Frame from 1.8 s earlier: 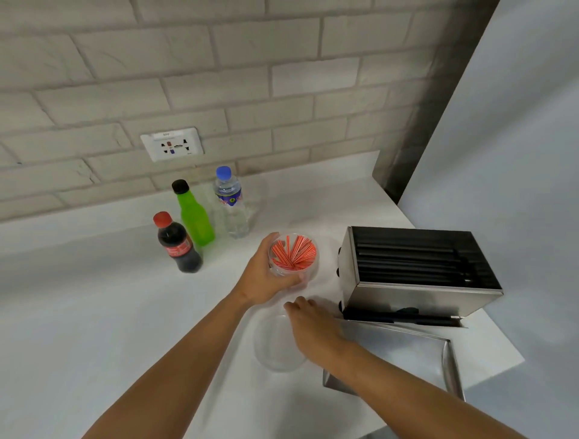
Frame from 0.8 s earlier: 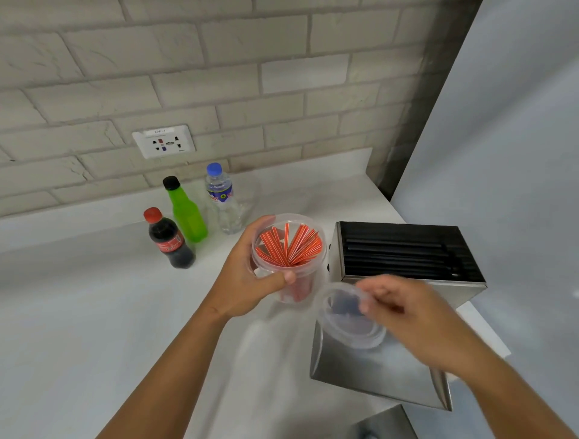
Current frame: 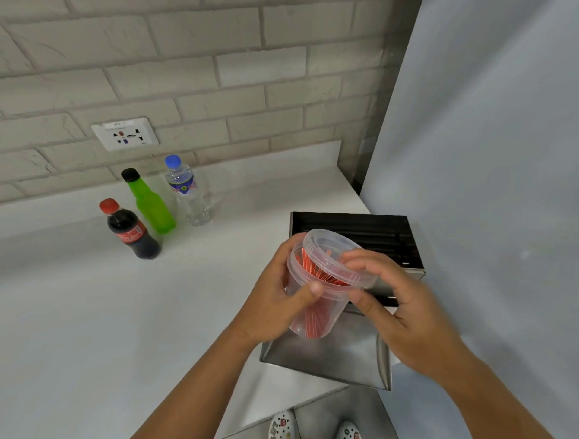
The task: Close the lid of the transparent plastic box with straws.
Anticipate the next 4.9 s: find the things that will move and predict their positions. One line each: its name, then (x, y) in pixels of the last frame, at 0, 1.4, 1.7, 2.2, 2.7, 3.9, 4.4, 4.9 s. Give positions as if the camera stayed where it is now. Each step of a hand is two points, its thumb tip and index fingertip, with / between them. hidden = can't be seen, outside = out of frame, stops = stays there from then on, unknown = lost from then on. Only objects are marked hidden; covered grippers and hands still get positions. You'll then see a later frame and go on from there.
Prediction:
clear plastic tub of red straws: (320, 291) (359, 306) (361, 302) (358, 301) (357, 293) (340, 271) (342, 270) (350, 270)
round clear plastic lid: (338, 258) (372, 265) (378, 267) (373, 267) (377, 265) (373, 251) (374, 251) (373, 260)
left hand: (326, 272)/(314, 233) (344, 248)/(351, 230) (351, 252)/(349, 229) (336, 241)/(345, 223) (327, 237)/(340, 210) (297, 245)/(322, 247) (295, 246)/(316, 245) (302, 247)/(318, 241)
right hand: (351, 290)/(342, 265) (389, 285)/(375, 253) (397, 287)/(377, 247) (381, 283)/(354, 241) (361, 299)/(356, 234) (363, 263)/(360, 200) (358, 252)/(358, 203) (381, 223)/(358, 235)

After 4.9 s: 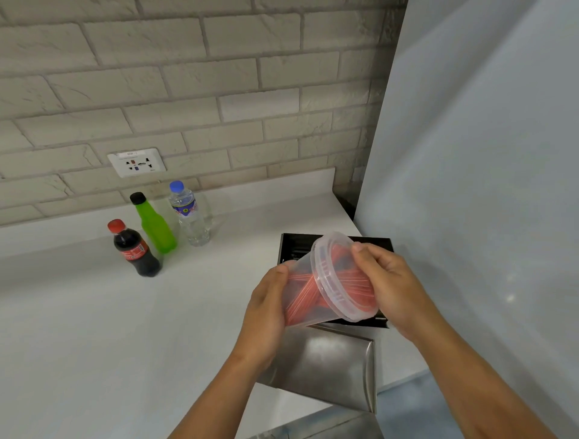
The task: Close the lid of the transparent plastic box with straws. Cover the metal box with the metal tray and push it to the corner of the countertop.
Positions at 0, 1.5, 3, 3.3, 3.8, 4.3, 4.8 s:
clear plastic tub of red straws: (326, 286) (220, 283) (217, 279) stops
round clear plastic lid: (346, 276) (219, 275) (213, 271) stops
stainless steel tray cover: (317, 367) (317, 367) (317, 367) (317, 367) (318, 364) (294, 362) (290, 334)
left hand: (281, 264)/(299, 259) (189, 273)/(199, 266) (209, 279)/(213, 276) (250, 307)/(250, 306) (276, 334)/(268, 321) (234, 322)/(248, 329) (235, 300)/(237, 271)
right hand: (353, 243)/(333, 253) (238, 283)/(233, 266) (266, 310)/(263, 297) (328, 328)/(321, 313) (353, 353)/(368, 333) (343, 348)/(343, 362) (338, 346)/(331, 360)

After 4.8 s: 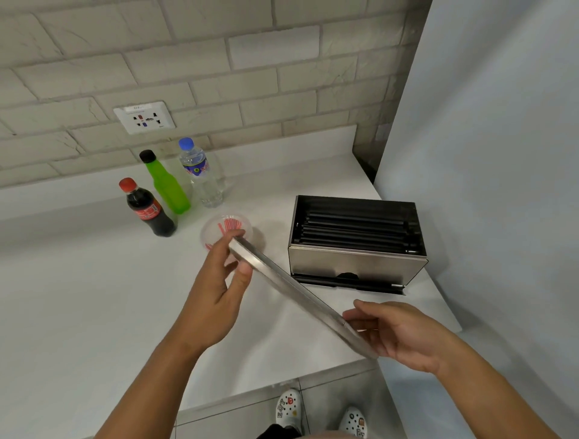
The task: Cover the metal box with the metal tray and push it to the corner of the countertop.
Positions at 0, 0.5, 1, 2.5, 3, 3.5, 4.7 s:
stainless steel tray cover: (303, 297) (325, 227) (350, 198) (359, 223) (367, 224) (360, 224) (361, 223)
left hand: (246, 262)/(248, 233) (245, 190)/(252, 216) (305, 191)/(293, 210) (327, 215)/(299, 196) (333, 219)/(307, 193) (386, 258)/(396, 222) (385, 233)/(381, 210)
right hand: (352, 311)/(344, 324) (390, 273)/(382, 241) (416, 195)/(411, 209) (388, 253)/(420, 216) (395, 256)/(413, 229) (407, 261)/(420, 224) (412, 247)/(412, 224)

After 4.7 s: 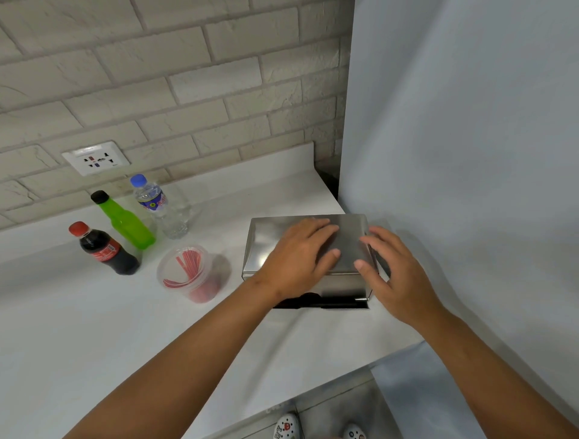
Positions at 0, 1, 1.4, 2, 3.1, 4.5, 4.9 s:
stainless steel tray cover: (308, 244) (309, 244) (310, 244) (310, 244) (306, 239) (276, 165) (274, 156)
metal straw dispenser box: (310, 269) (310, 269) (310, 269) (310, 269) (310, 263) (282, 188) (280, 178)
left hand: (334, 251)/(330, 228) (304, 240)/(303, 224) (254, 252)/(250, 231) (248, 263)/(244, 244) (273, 263)/(247, 229) (256, 182)/(230, 170) (255, 171)/(230, 160)
right hand: (360, 262)/(360, 238) (338, 240)/(342, 224) (280, 244)/(277, 223) (254, 233)/(250, 224) (332, 262)/(363, 217) (298, 174)/(316, 146) (296, 166)/(313, 139)

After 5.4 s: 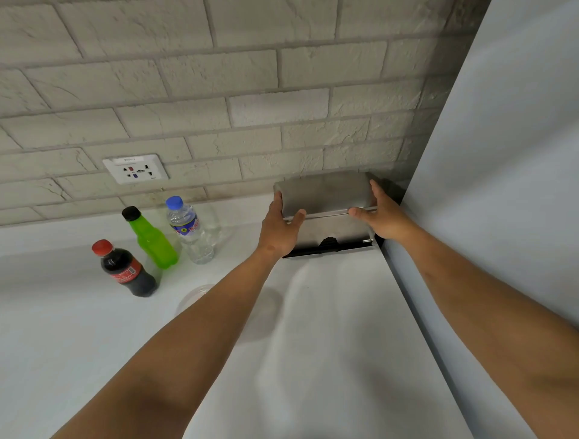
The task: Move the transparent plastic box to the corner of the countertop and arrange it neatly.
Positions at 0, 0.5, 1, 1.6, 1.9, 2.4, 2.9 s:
clear plastic tub of red straws: (196, 300) (196, 300) (196, 300) (218, 317) (227, 301) (242, 259) (250, 237)
round clear plastic lid: (195, 300) (195, 300) (195, 300) (214, 308) (225, 291) (241, 248) (248, 225)
left hand: (303, 209)/(276, 190) (263, 253)/(262, 237) (195, 316)/(194, 284) (196, 330)/(197, 299) (209, 309)/(212, 284) (225, 265)/(217, 241) (232, 240)/(226, 219)
right hand: (348, 209)/(371, 181) (342, 279)/(362, 246) (244, 345)/(253, 302) (222, 333)/(229, 308) (230, 314)/(236, 292) (243, 269)/(248, 254) (250, 244)/(256, 232)

